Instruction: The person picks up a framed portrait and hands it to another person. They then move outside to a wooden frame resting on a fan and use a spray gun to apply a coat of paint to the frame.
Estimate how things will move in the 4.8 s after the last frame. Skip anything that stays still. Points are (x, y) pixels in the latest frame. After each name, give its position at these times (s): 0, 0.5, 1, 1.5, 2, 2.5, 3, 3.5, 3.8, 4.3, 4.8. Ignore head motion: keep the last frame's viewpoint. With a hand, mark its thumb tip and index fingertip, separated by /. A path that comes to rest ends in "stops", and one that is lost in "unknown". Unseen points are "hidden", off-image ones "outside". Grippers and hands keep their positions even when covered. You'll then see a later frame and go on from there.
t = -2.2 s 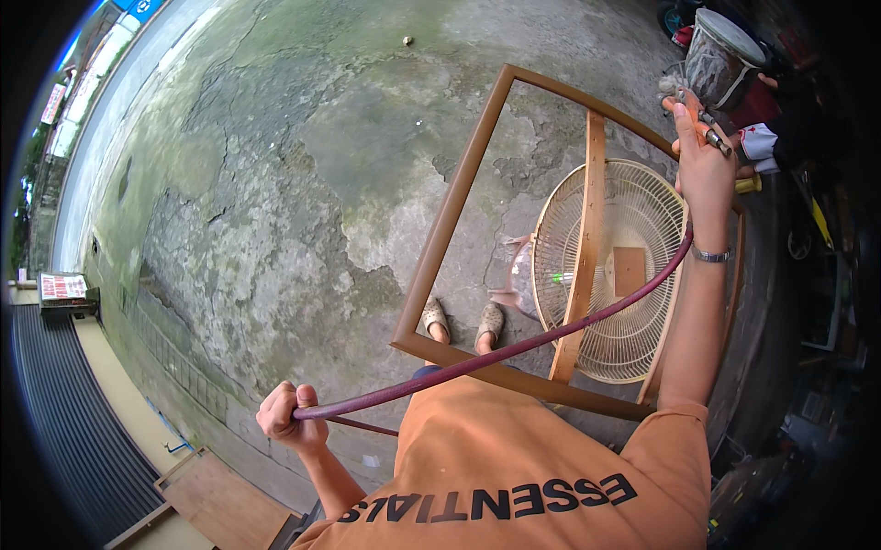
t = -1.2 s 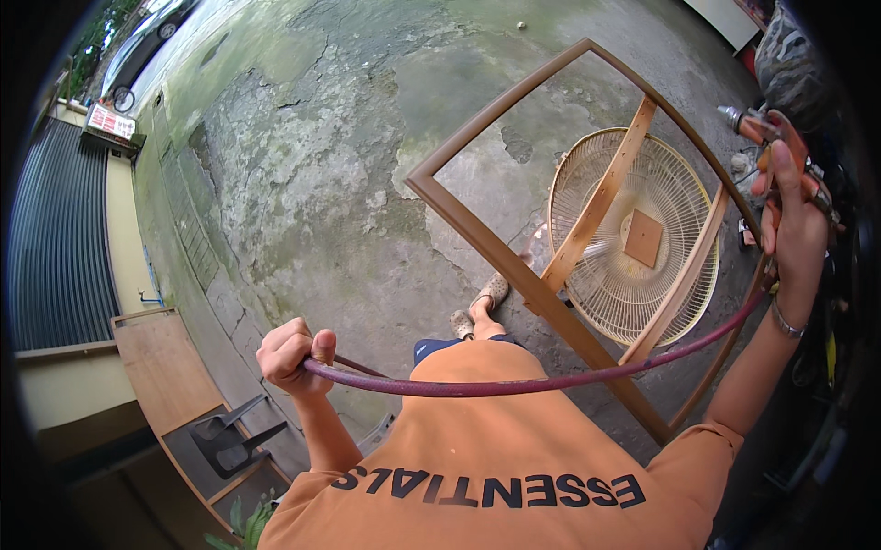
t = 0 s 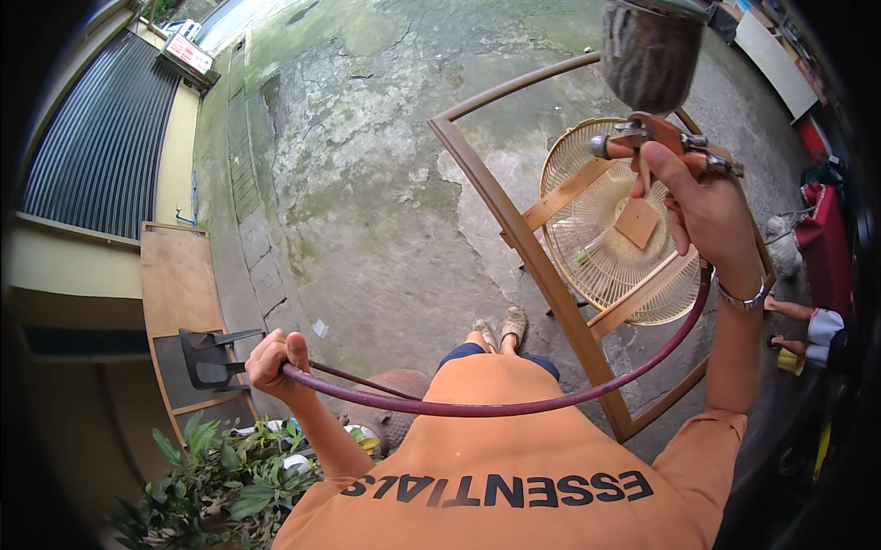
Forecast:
orange spray gun with metal cup: (657, 110) (799, 174) hidden hidden hidden hidden hidden hidden hidden outside (759, 20)
maroon air hose: (516, 408) (547, 380) (663, 474) (743, 511) (770, 492) (803, 360) (792, 237) (757, 140) (721, 97) (666, 87) (692, 106)
left hand: (297, 329)/(290, 363) (339, 346)/(314, 375) (489, 515)/(447, 486) outside/(650, 548) (721, 518)/(711, 502) (766, 383)/(753, 387) (743, 300)/(736, 313) (747, 245)/(747, 260) (750, 228)/(757, 238) (762, 196)/(763, 196) (787, 182)/(783, 179)
right hand: (649, 146)/(629, 157) (771, 185)/(759, 167) unknown

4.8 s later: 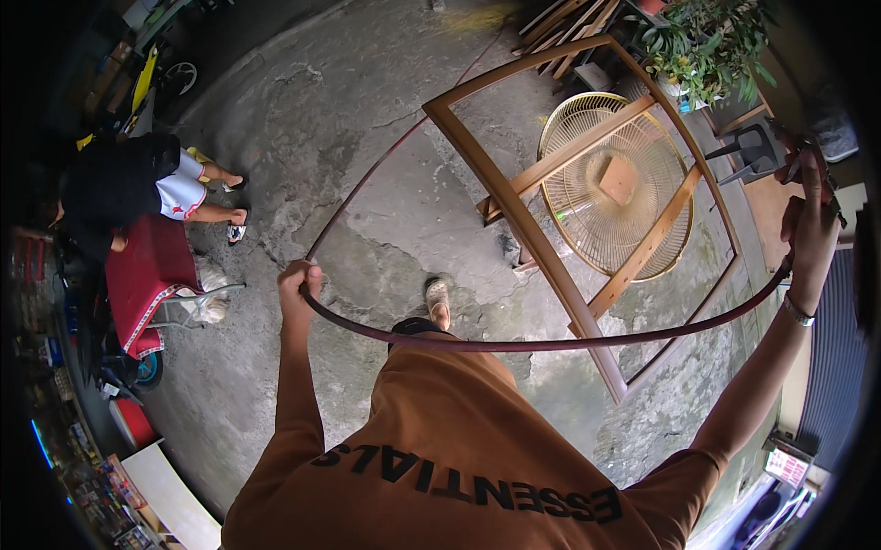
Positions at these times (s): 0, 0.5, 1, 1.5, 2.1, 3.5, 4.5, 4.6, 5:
orange spray gun with metal cup: (815, 154) (710, 110) (717, 63) (687, 86) (729, 68) (638, 125) (787, 127) (787, 118) (737, 68)
maroon air hose: (537, 345) (486, 372) (486, 310) (475, 348) (478, 296) (330, 296) (415, 188) (430, 186) (425, 194)
left hand: (319, 265)/(312, 281) (288, 226)/(292, 243) (285, 218)/(288, 238) (281, 208)/(286, 230) (279, 213)/(283, 236) (258, 137)/(258, 158) (280, 41)/(275, 70) (281, 38)/(277, 66) (279, 30)/(274, 61)
right hand: (812, 168)/(799, 144) (706, 140)/(693, 125) (703, 82)/(697, 75) (673, 116)/(672, 108) (717, 85)/(715, 75) (608, 140)/(611, 176) (776, 119)/(777, 118) (774, 117)/(776, 120) (722, 76)/(719, 83)

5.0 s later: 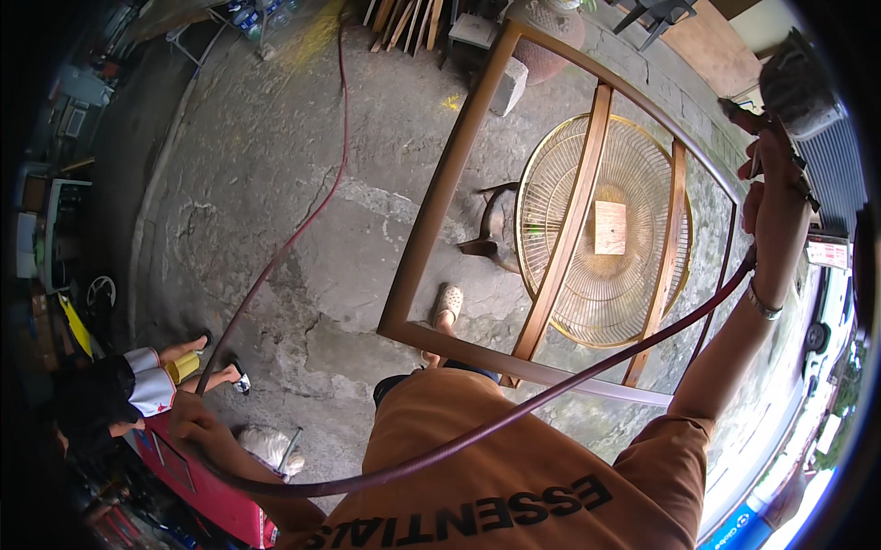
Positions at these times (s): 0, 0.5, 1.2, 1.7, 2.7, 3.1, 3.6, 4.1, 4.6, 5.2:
orange spray gun with metal cup: (785, 117) (776, 99) (751, 125) (818, 187) (781, 253) outside outside outside hidden outside
maroon air hose: (461, 441) (451, 425) (381, 450) (371, 344) (330, 295) (329, 218) (334, 34) (333, 57) outside outside
left hand: (176, 412)/(204, 419) (176, 416)/(205, 424) (113, 308)/(139, 311) (107, 224)/(126, 234) (206, 73)/(192, 90) (282, 98)/(291, 95) outside outside outside outside
right hand: (767, 141)/(751, 129) (747, 125)/(736, 108) (718, 129)/(697, 119) (771, 135)/(760, 116) (713, 97)/(724, 121) outside outside outside (446, 53)/(447, 63) (372, 71)/(368, 81)

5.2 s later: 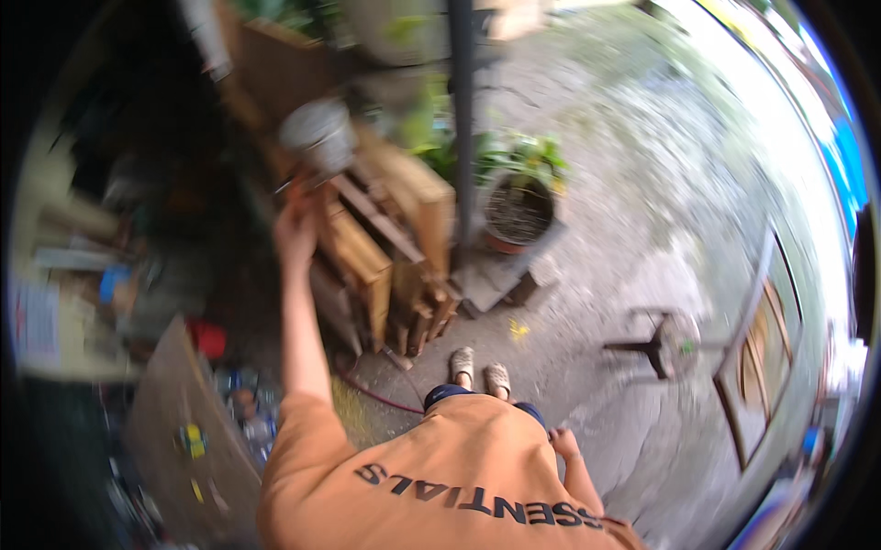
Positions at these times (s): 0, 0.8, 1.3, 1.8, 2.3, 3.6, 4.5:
orange spray gun with metal cup: (312, 154) (297, 176) (298, 167) (341, 176) stops
brown wooden frame: (760, 351) (760, 351) (760, 351) (760, 351) (760, 351) (727, 353) (712, 337)
round fan grille turntable: (764, 351) (764, 351) (764, 351) (764, 351) (764, 351) (750, 337) (731, 312)
light wooden slat: (779, 319) (779, 319) (779, 319) (779, 319) (779, 319) hidden (769, 289)
light wooden slat: (757, 378) (757, 378) (757, 378) (757, 378) (757, 378) (762, 348) (734, 349)
left hand: (301, 204)/(300, 201) (284, 209)/(271, 200) (289, 204)/(277, 198) (287, 207)/(273, 209) (642, 325)/(643, 308) (712, 324)/(715, 344) (669, 352)/(664, 360)
right hand: (548, 427)/(548, 430) (538, 422)/(536, 424) (573, 423)/(567, 426) (568, 421)/(564, 426) (602, 414)/(607, 413) (716, 398)/(722, 398) (677, 476)/(672, 476)

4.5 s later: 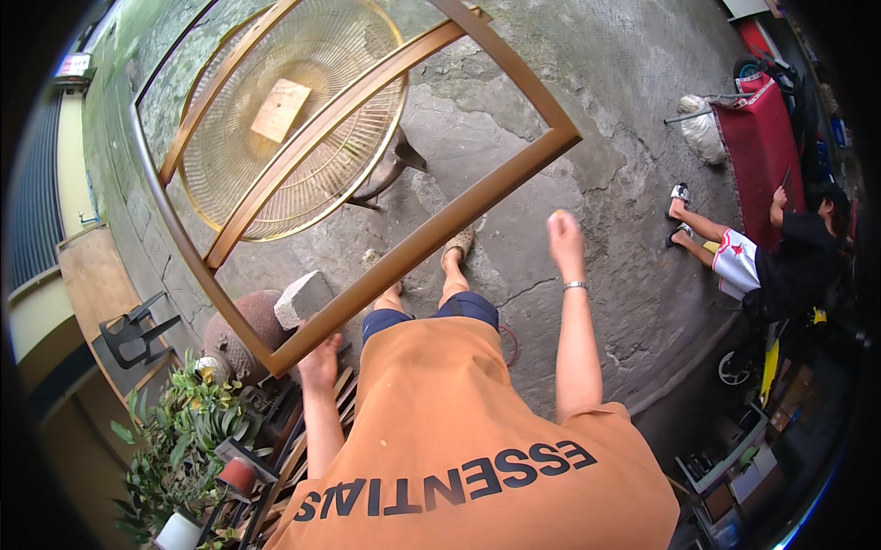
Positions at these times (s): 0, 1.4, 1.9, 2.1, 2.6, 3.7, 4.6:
brown wooden frame: (324, 144) (321, 131) (310, 152) (304, 149) (306, 133) (300, 120) (300, 120)
light wooden slat: (218, 76) (261, 24) (383, 3) (363, 29) (317, 61) (349, 85) (349, 85)
light wooden slat: (330, 117) (327, 129) (310, 168) (299, 181) (258, 190) (226, 199) (226, 199)
left hand: (304, 323)/(319, 315) (374, 305)/(369, 274) (271, 334)/(275, 296) (237, 327)/(240, 293) (215, 321)/(211, 296) (371, 352)/(375, 361) (468, 257)/(466, 265)
right hand: (553, 220)/(554, 218) (529, 262)/(527, 268) (527, 246)/(525, 249) (531, 257)/(528, 260) (508, 286)/(507, 289) (517, 302)/(515, 307) (621, 250)/(615, 253)

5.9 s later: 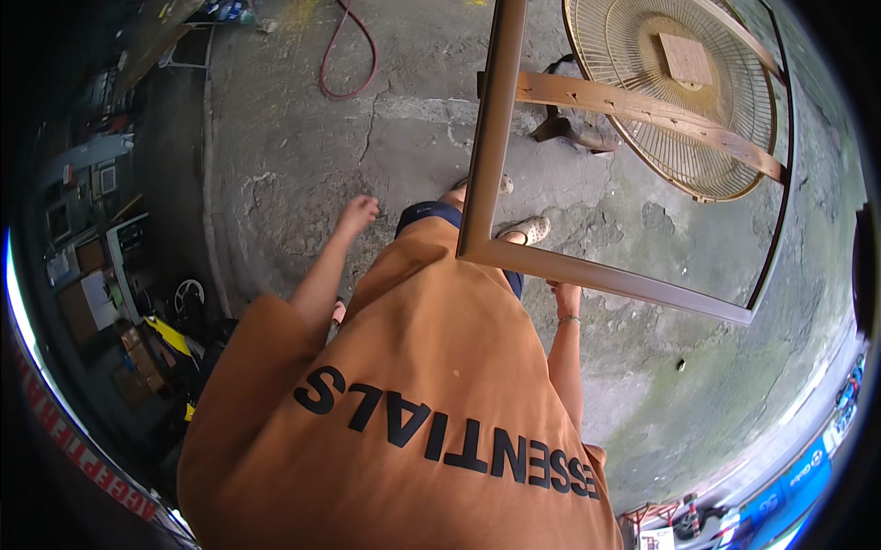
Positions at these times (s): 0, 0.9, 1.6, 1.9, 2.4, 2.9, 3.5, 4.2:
brown wooden frame: (640, 117) (635, 97) (629, 92) (624, 92) (611, 79) (602, 74) (591, 76) (594, 68)
round fan grille turntable: (681, 62) (678, 57) (669, 55) (659, 46) (649, 39) (640, 30) (630, 23) (629, 24)
light wooden slat: (650, 113) (662, 108) (653, 105) (639, 93) (633, 79) (622, 62) (603, 46) (594, 46)
light wooden slat: (743, 39) (725, 19) (746, 37) outside outside outside outside outside
left hand: (378, 200)/(380, 207) (496, 185)/(486, 168) (485, 182)/(492, 189) (439, 157)/(474, 175) (438, 151)/(467, 164) (413, 122)/(442, 129) (372, 45)/(404, 62) (317, 99)/(344, 107)
right hand: (562, 268)/(559, 268) (586, 279)/(579, 280) (585, 288)/(578, 289) (593, 277)/(588, 272) (660, 298)/(654, 275) (714, 330)/(711, 318) (542, 326)/(534, 327) (579, 315)/(571, 312)

